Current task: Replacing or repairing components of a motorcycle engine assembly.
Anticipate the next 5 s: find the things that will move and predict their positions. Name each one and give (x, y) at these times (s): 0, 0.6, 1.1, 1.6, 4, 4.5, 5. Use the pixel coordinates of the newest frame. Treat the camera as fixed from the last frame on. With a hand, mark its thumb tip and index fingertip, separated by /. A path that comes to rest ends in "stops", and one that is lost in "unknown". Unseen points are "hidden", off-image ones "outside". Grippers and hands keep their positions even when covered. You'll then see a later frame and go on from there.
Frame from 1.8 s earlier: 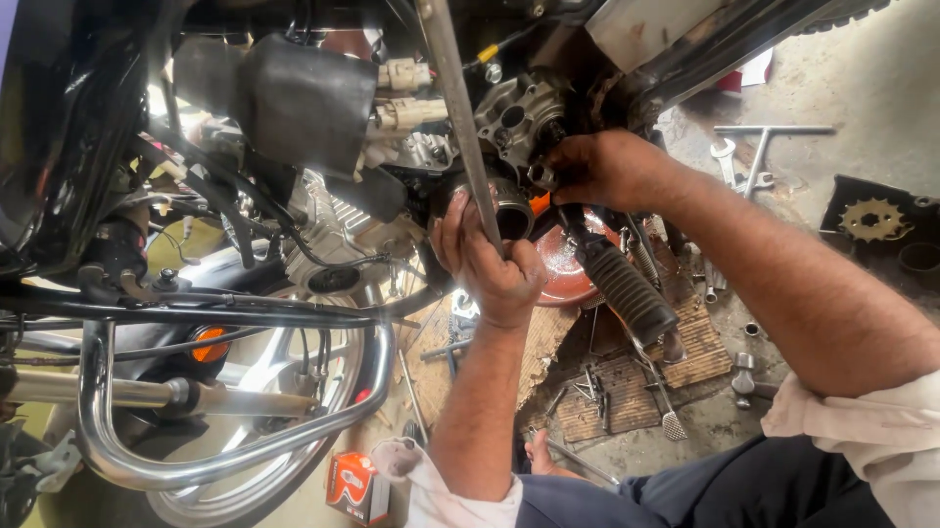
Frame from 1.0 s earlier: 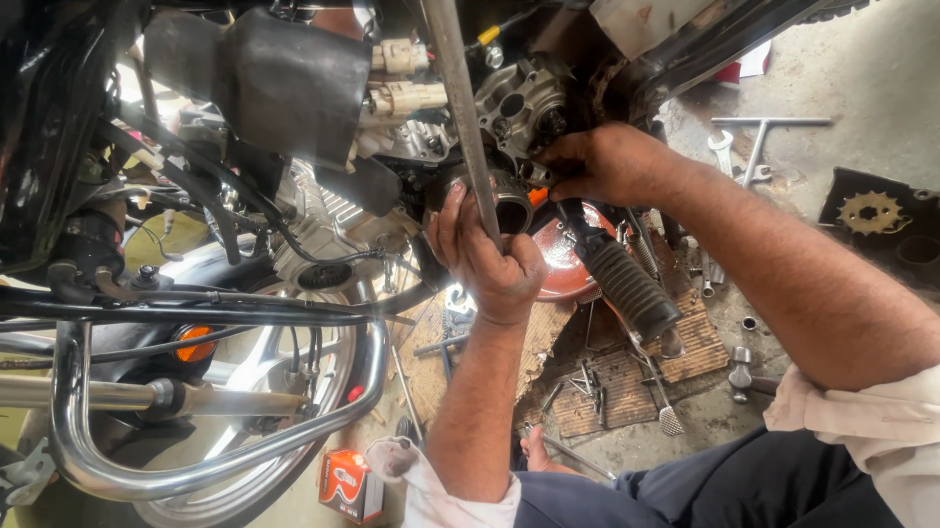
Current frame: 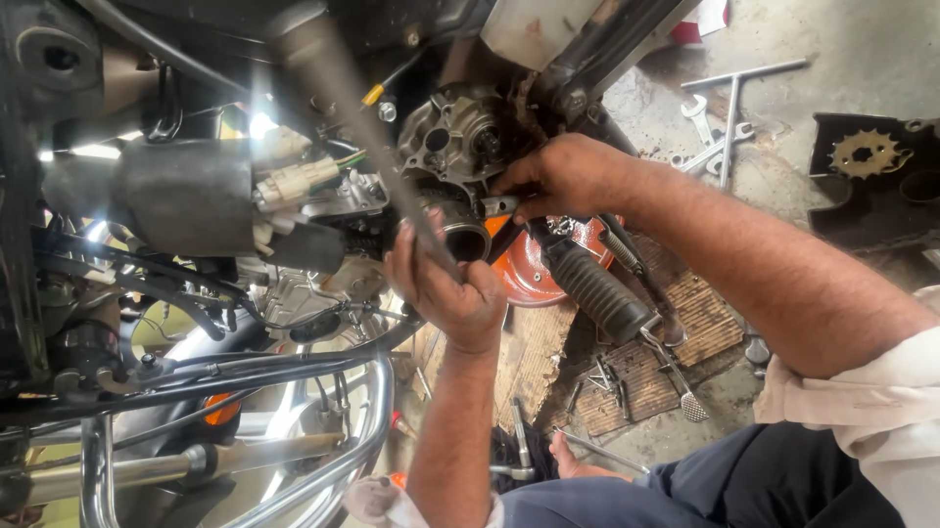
long steel sliding-bar socket wrench: (374, 147) (415, 143) (416, 170) (425, 186) (472, 199) (468, 191) (373, 211)
left hand: (451, 262)/(431, 225) (446, 257)/(435, 221) (437, 262)/(430, 235) (432, 255)/(423, 234) (443, 292)/(468, 260) (448, 286)/(474, 267) (461, 334)/(391, 302)
right hand: (522, 223)/(495, 192) (517, 217)/(495, 193) (502, 224)/(483, 193) (498, 216)/(485, 187) unknown

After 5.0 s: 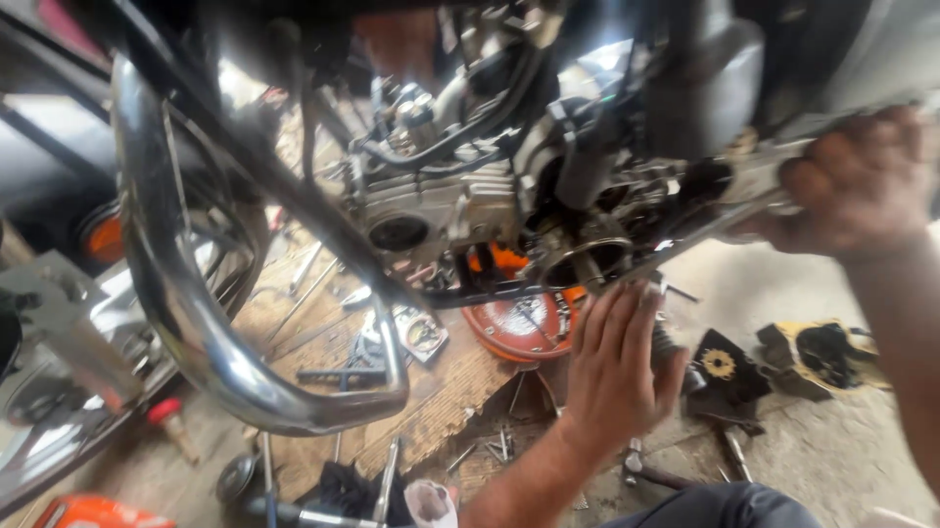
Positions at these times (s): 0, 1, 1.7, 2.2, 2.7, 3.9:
long steel sliding-bar socket wrench: (720, 224) (717, 223) (736, 200) (695, 231) (734, 206) (704, 238)
left hand: (679, 344)/(650, 289) (644, 275)/(653, 232) (640, 270)/(654, 228) (632, 273)/(648, 237) (648, 268)/(662, 230) (668, 271)/(660, 256)

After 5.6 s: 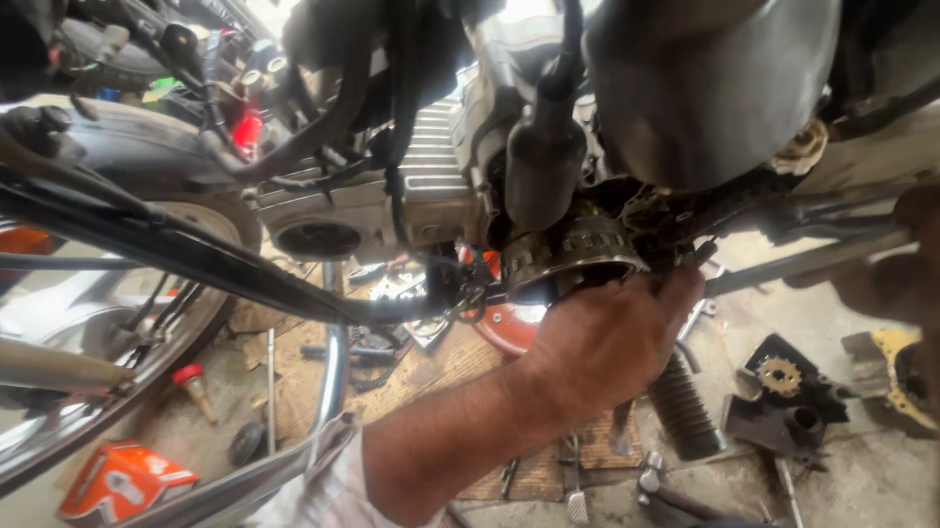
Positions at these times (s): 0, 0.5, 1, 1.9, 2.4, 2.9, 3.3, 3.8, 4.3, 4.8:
long steel sliding-bar socket wrench: (778, 268) (763, 274) (755, 299) (712, 293) (706, 297) (772, 266) (759, 271) (759, 275) (739, 274) (750, 276)
left hand: (664, 311)/(680, 280) (675, 310)/(679, 288) (677, 326)/(678, 304) (939, 352)/(813, 283) (927, 346)/(826, 275) (815, 371)/(776, 280) (694, 306)/(699, 264) (662, 330)/(684, 284) (596, 300)/(606, 304) (601, 302)/(609, 316)

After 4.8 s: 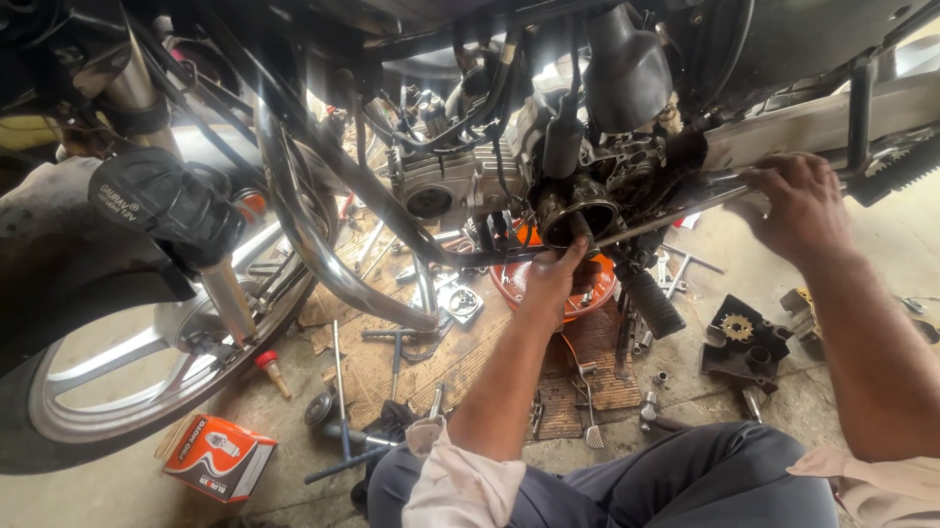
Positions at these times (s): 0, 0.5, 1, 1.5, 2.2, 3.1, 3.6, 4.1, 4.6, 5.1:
long steel sliding-bar socket wrench: (679, 214) (662, 220) (629, 235) (597, 248) (597, 251) (624, 241) (614, 240) (603, 242) (618, 256) (617, 253)
left hand: (584, 238)/(590, 253) (598, 238)/(571, 260) (552, 271)/(539, 269) (516, 280)/(517, 273) (519, 283)/(525, 270) (543, 276)/(549, 267) (508, 283)/(513, 274) (526, 281)/(523, 274) (629, 279)/(605, 273) (625, 290)/(626, 295)
right hand: (723, 212)/(737, 177) (694, 220)/(687, 204) (664, 237)/(661, 210) (648, 242)/(649, 209) (670, 234)/(680, 213) (730, 209)/(737, 185) (704, 216)/(715, 190) (666, 212)/(642, 211) (732, 209)/(686, 228) (628, 242)/(618, 235)

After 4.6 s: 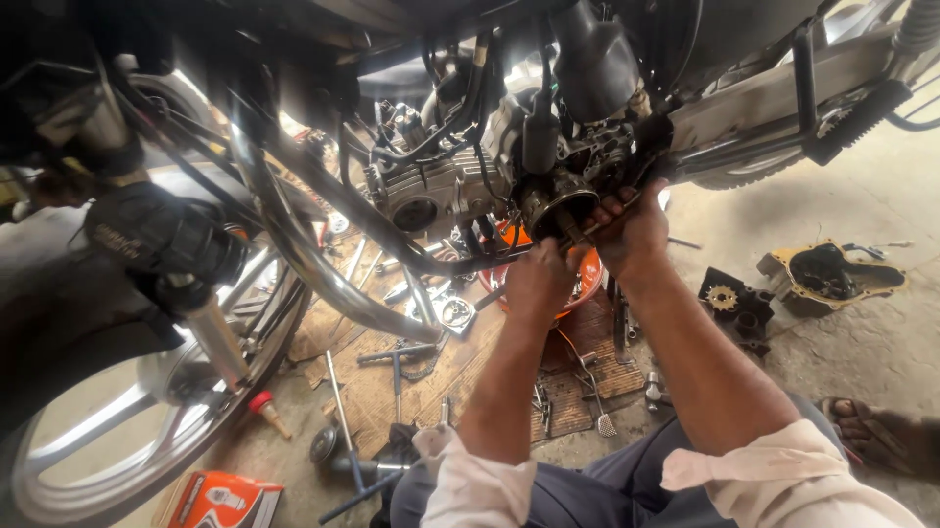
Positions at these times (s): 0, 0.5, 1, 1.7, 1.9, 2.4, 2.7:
long steel sliding-bar socket wrench: (573, 241) (571, 237) (576, 181) (546, 166) (545, 169) (545, 157) (544, 166)
left hand: (586, 261)/(564, 259) (583, 272)/(586, 277) (587, 254)/(581, 260) (572, 237)/(555, 236) (571, 235)/(555, 236) (567, 234)/(561, 235) (563, 234)/(556, 230)
right hand: (670, 180)/(631, 204) (579, 225)/(569, 220) (572, 126)/(561, 121) (521, 120)/(499, 119) (507, 114)/(486, 117) (507, 89)/(506, 94) (515, 110)/(513, 94)

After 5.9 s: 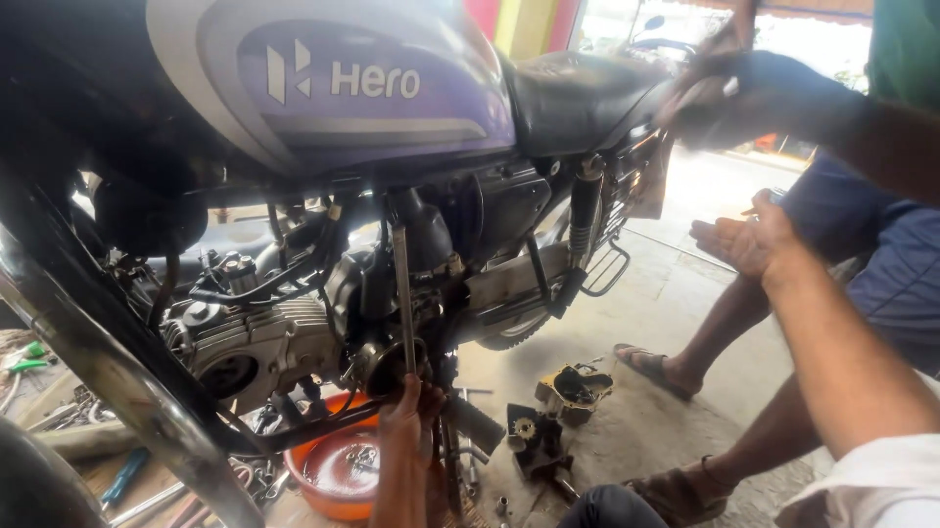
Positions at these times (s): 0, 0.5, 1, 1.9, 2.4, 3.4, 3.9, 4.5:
long steel sliding-bar socket wrench: (405, 308) (416, 294) (419, 282) (423, 286) (428, 314) (431, 322) (422, 311) (434, 321)
left hand: (410, 377)/(424, 380) (410, 373)/(421, 378) (412, 368)/(424, 375) (419, 370)/(431, 377) (422, 373)/(430, 373) (427, 377)/(436, 378) (420, 365)/(432, 359) (430, 373)/(424, 380)
right hand: (757, 186)/(714, 220) (657, 263)/(644, 254) (593, 270)/(573, 268) (462, 326)/(440, 307) (479, 312)/(464, 293) (572, 379)/(564, 367) (580, 375)/(568, 353) (669, 452)/(677, 447)

